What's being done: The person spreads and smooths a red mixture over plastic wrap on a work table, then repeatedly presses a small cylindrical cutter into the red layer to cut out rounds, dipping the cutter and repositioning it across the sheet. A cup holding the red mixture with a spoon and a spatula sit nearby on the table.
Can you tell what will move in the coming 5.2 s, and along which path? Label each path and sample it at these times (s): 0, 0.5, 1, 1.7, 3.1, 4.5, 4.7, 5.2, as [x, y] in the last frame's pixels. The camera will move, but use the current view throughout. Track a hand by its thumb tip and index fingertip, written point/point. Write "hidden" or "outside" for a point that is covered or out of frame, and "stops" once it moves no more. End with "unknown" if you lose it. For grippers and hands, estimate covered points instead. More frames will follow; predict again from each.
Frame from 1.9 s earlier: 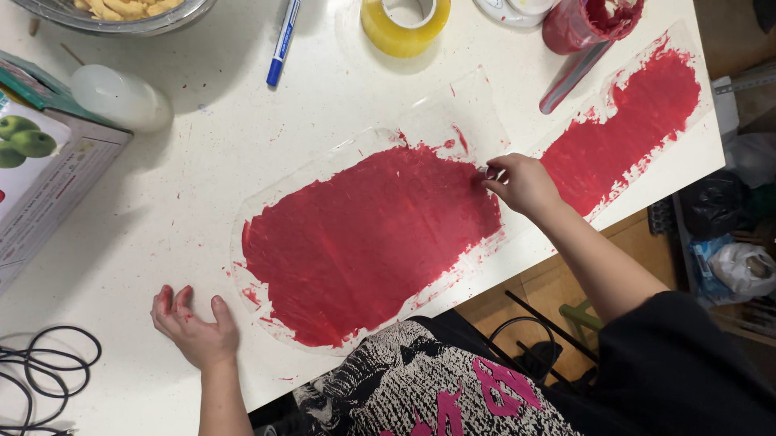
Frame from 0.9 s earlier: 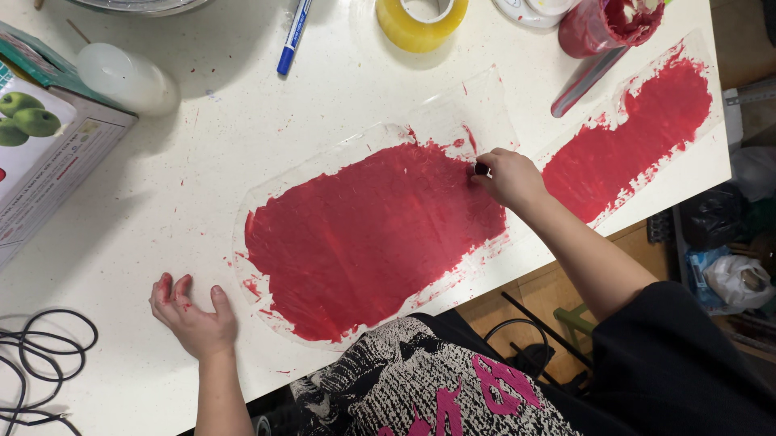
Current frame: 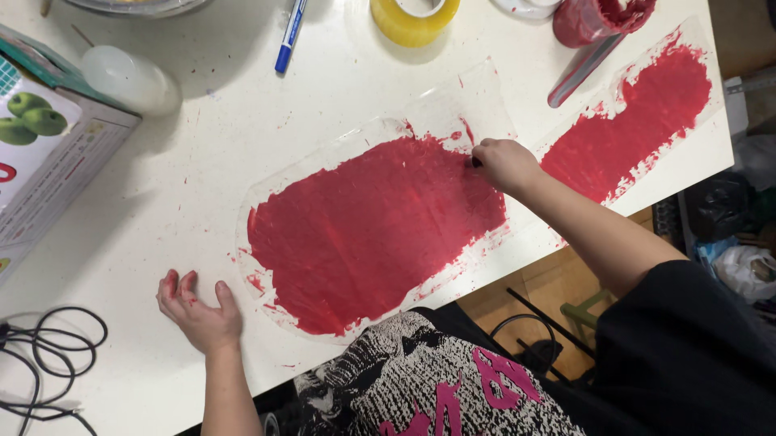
small cylindrical metal cutter: [477, 160] [491, 157] [499, 174] [483, 177] [488, 173] [335, 251] [322, 256] [288, 255]
left hand: [222, 285]/[197, 278] [220, 284]/[196, 276] [220, 287]/[196, 280] [221, 289]/[197, 280] [219, 279]/[192, 272] [251, 269]/[225, 254] stops
right hand: [477, 168]/[478, 164] [485, 165]/[489, 150] [491, 184]/[497, 165] [479, 187]/[483, 174] [478, 181]/[486, 173] [332, 258]/[333, 236] [319, 262]/[320, 238] [288, 262]/[285, 243]

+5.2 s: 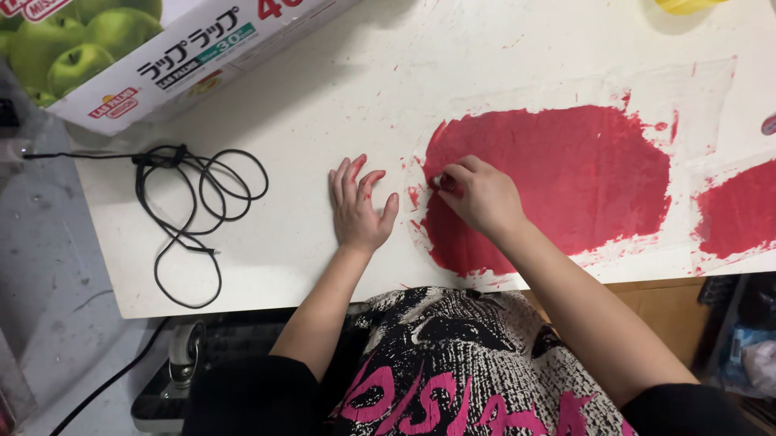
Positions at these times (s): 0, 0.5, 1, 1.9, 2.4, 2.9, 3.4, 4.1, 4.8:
small cylindrical metal cutter: [441, 182] [440, 179] [437, 179] [462, 180] [459, 182] [456, 183] [452, 182] [481, 183] [468, 180]
right hand: [439, 188]/[443, 169] [431, 187]/[436, 170] [428, 186]/[438, 174] [451, 187]/[455, 172] [453, 190]/[458, 174] [447, 192]/[452, 173] [446, 182]/[449, 173] [469, 189]/[474, 171] [455, 187]/[462, 167]

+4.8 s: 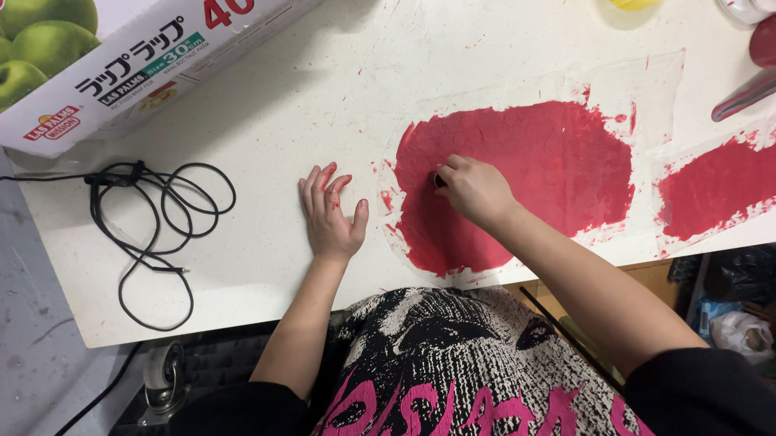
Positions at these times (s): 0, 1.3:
small cylindrical metal cutter: [439, 180] [476, 175]
right hand: [427, 189]/[432, 168] [464, 181]/[468, 167]

